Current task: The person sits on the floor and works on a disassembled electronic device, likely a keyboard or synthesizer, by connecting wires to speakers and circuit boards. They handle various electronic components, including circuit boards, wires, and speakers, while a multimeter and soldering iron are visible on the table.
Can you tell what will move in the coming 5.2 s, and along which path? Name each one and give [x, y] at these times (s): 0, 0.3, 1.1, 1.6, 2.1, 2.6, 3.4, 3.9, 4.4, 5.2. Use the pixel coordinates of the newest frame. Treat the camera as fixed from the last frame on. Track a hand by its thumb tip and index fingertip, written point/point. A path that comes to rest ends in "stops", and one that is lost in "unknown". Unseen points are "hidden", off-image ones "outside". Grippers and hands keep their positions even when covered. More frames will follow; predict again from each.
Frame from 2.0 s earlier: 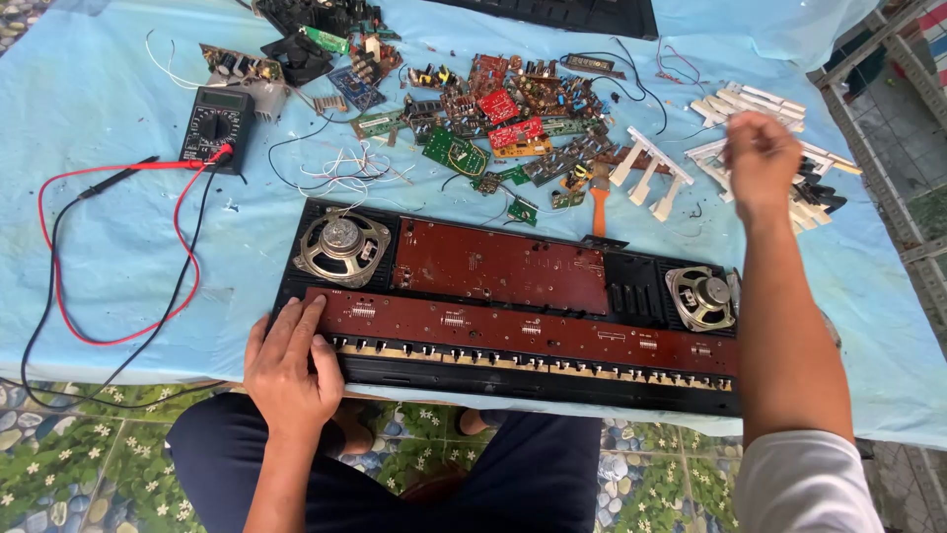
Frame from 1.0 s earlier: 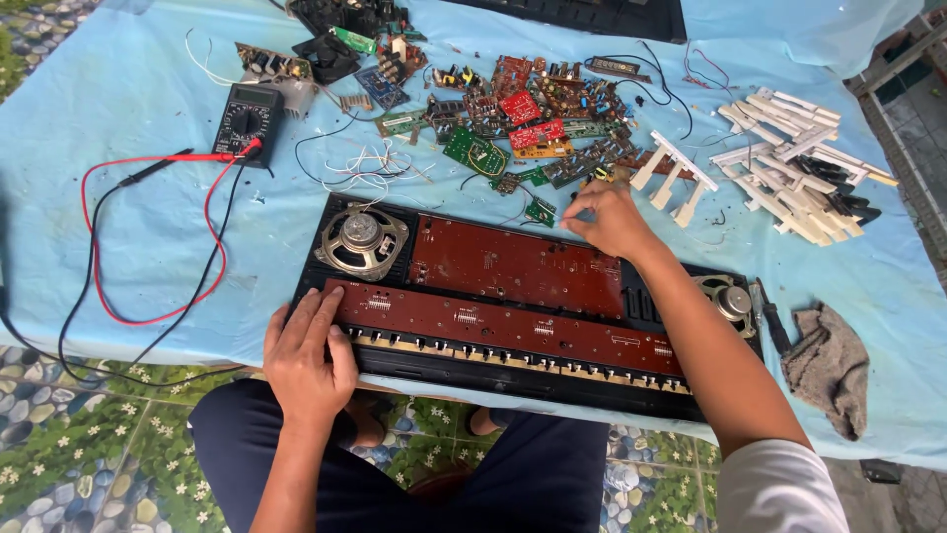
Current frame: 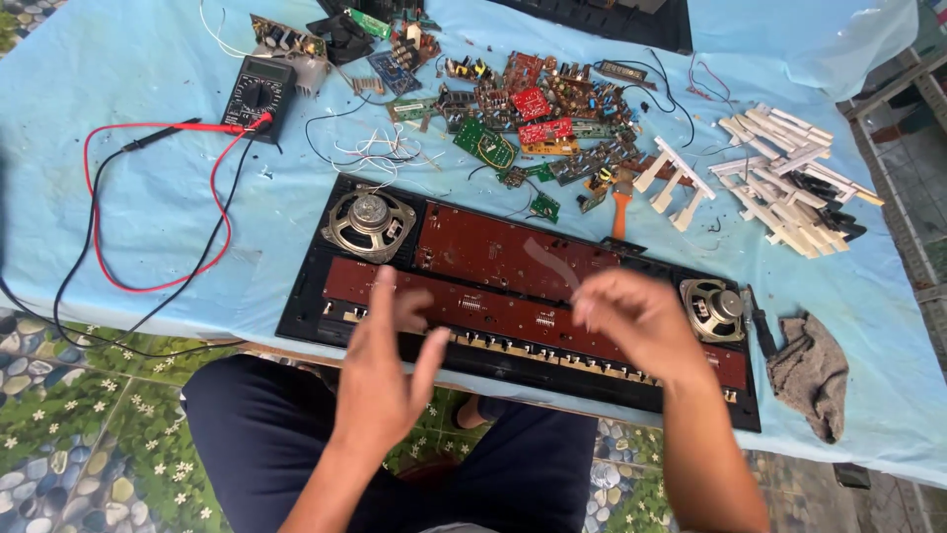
short white wire: [550, 262] [523, 383] [555, 394] [574, 429] [630, 401] [660, 351] [647, 300] [653, 295] [663, 287] [669, 293]
left hand: [441, 337]/[381, 272] [493, 383]/[486, 368] [511, 402]/[518, 401] [553, 434]/[558, 425] [619, 404]/[622, 392] [626, 356]/[622, 352] [600, 274]/[602, 273] [617, 305]/[614, 294] [633, 288]/[628, 302] [615, 292]/[614, 294]
right hand: [582, 309]/[577, 304] [560, 406]/[552, 397] [568, 405]/[567, 381] [586, 411]/[591, 405] [635, 396]/[631, 394] [685, 358]/[678, 357] [692, 304]/[689, 302] [693, 305]/[694, 301] [696, 309]/[697, 304] [711, 317]/[710, 303]

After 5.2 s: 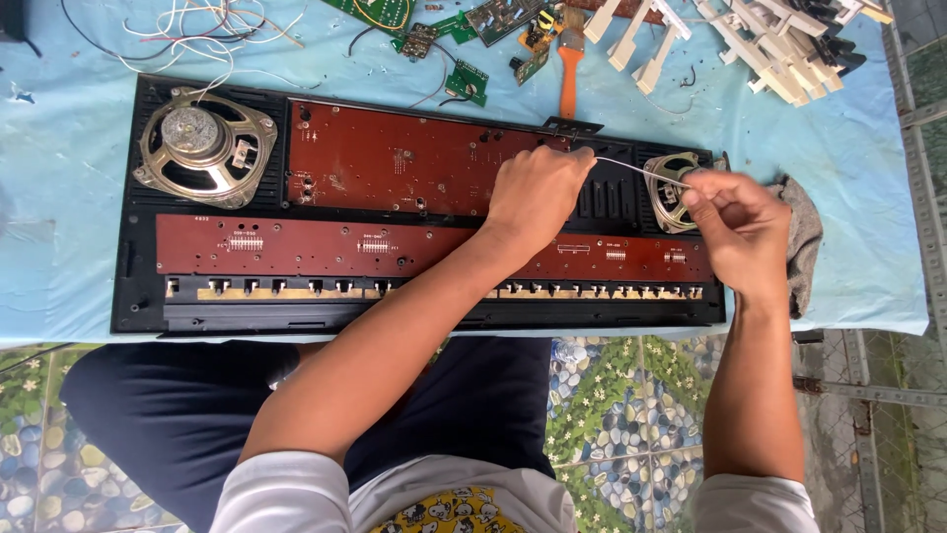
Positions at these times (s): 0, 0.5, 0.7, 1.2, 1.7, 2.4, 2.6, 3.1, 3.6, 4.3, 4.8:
left hand: [569, 170]/[568, 173] [575, 172]/[568, 178] [567, 177]/[567, 176] [562, 178]/[569, 169] [562, 184]/[577, 169] [577, 184]/[576, 188] [579, 183]/[577, 192] [582, 184]/[579, 193] [575, 182]/[573, 192] stops
right hand: [687, 198]/[690, 182] [692, 214]/[698, 199] [688, 211]/[691, 197] [681, 202]/[677, 191] [681, 201]/[676, 189] [674, 195]/[674, 182] [676, 187]/[678, 177] [682, 193]/[678, 181] [681, 188]/[676, 179] stops

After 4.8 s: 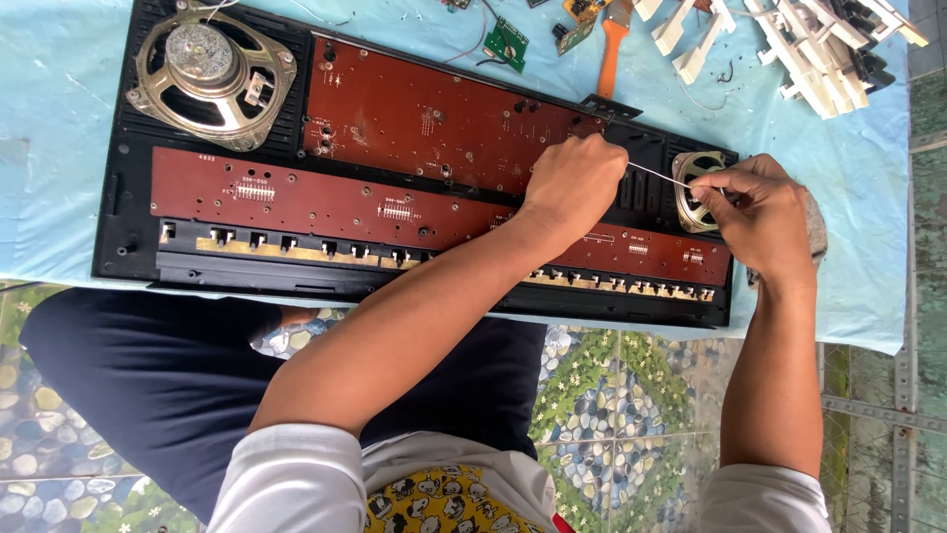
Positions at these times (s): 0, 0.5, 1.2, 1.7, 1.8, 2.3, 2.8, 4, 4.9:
short white wire: [658, 175] [655, 176] [656, 180] [648, 185] [648, 183] [650, 178] [648, 178] [641, 170] [634, 168]
left hand: [594, 173]/[595, 182] [591, 170]/[590, 177] [597, 167]/[591, 180] [601, 167]/[597, 169] [600, 163]/[587, 173] [601, 161]/[587, 174] [595, 155]/[585, 179] [569, 152]/[566, 180] [576, 162]/[569, 177]
right hand: [702, 194]/[701, 178] [700, 195]/[700, 180] [717, 216]/[704, 192] [709, 205]/[702, 184] [705, 201]/[702, 180] [702, 194]/[702, 177] [685, 193]/[687, 185] [633, 171]/[633, 166] [632, 167]/[631, 163]

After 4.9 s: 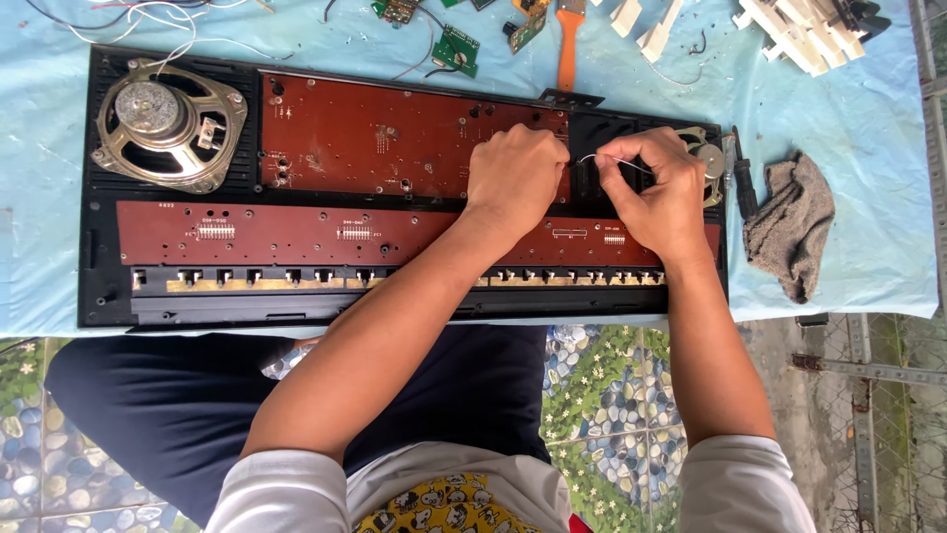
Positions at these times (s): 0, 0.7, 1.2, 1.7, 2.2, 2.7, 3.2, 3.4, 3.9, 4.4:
left hand: [553, 158]/[547, 175] [557, 163]/[565, 165] [562, 157]/[561, 176] [558, 153]/[553, 184] [555, 159]/[550, 187] [556, 159]/[551, 185] [558, 162]/[556, 177] [559, 160]/[555, 182] [557, 174]/[553, 185] [567, 173]/[575, 158]
right hand: [607, 159]/[604, 155] [604, 160]/[601, 157] [604, 161]/[600, 158] [593, 160]/[593, 157] [592, 158]/[591, 160] [592, 159]/[591, 161] [590, 166]/[590, 164] [589, 165]/[588, 163] [650, 180]/[654, 146] [665, 178]/[665, 163]

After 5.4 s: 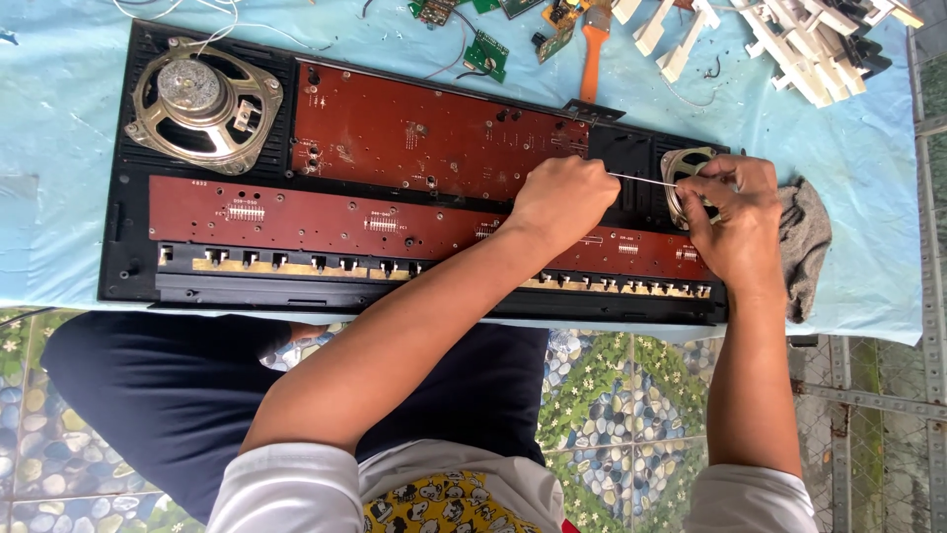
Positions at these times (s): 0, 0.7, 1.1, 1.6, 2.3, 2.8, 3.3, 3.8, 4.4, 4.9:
thin dark wire: [456, 58] [456, 58] [456, 58] [456, 58] [456, 58] [456, 58] [456, 58] [456, 58] [456, 58] [429, 22]
left hand: [585, 191]/[581, 201] [586, 186]/[584, 194] [601, 177]/[601, 185] [604, 264]/[600, 244] [89, 397]/[83, 385] [84, 378]/[84, 368] [123, 338]/[122, 332] [192, 312]/[186, 304] [216, 303]/[210, 308] [231, 297]/[219, 305]
right hand: [683, 195]/[684, 181] [710, 215]/[684, 178] [712, 216]/[689, 179] [723, 223]/[707, 181] [350, 24]/outside outside outside [474, 61]/[466, 25] outside [455, 28]/outside

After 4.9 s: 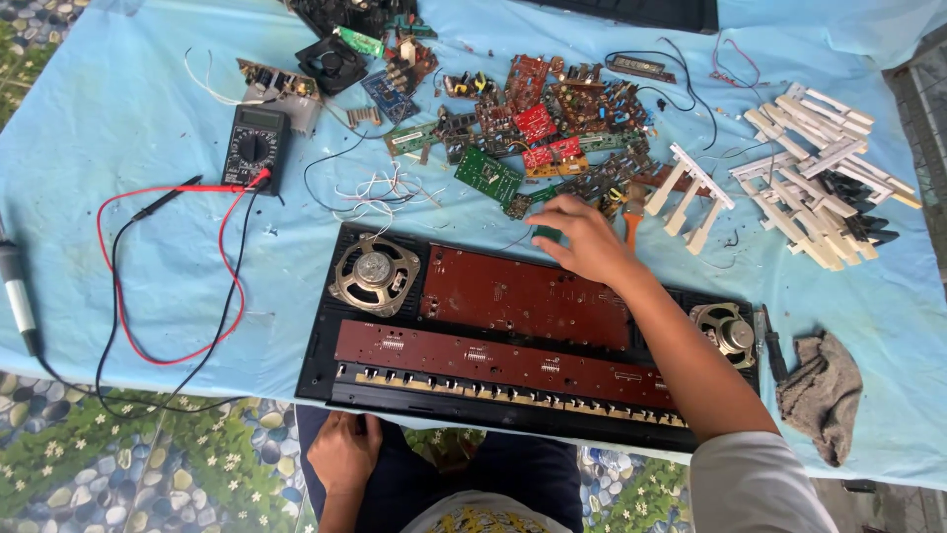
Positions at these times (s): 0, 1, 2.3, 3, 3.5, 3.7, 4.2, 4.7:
thin dark wire: [521, 238] [563, 278] [491, 342] hidden hidden hidden hidden hidden
left hand: [365, 413]/[356, 418] [350, 441]/[350, 429] [401, 437]/[395, 436] [320, 448]/[334, 473] [335, 441]/[338, 467] stops
right hand: [538, 243]/[528, 221] [572, 246]/[566, 244] [550, 313]/[547, 313] [534, 163]/[544, 165] [528, 159]/[534, 163] [525, 157]/[538, 163] [534, 158]/[537, 161] [538, 158]/[554, 147]

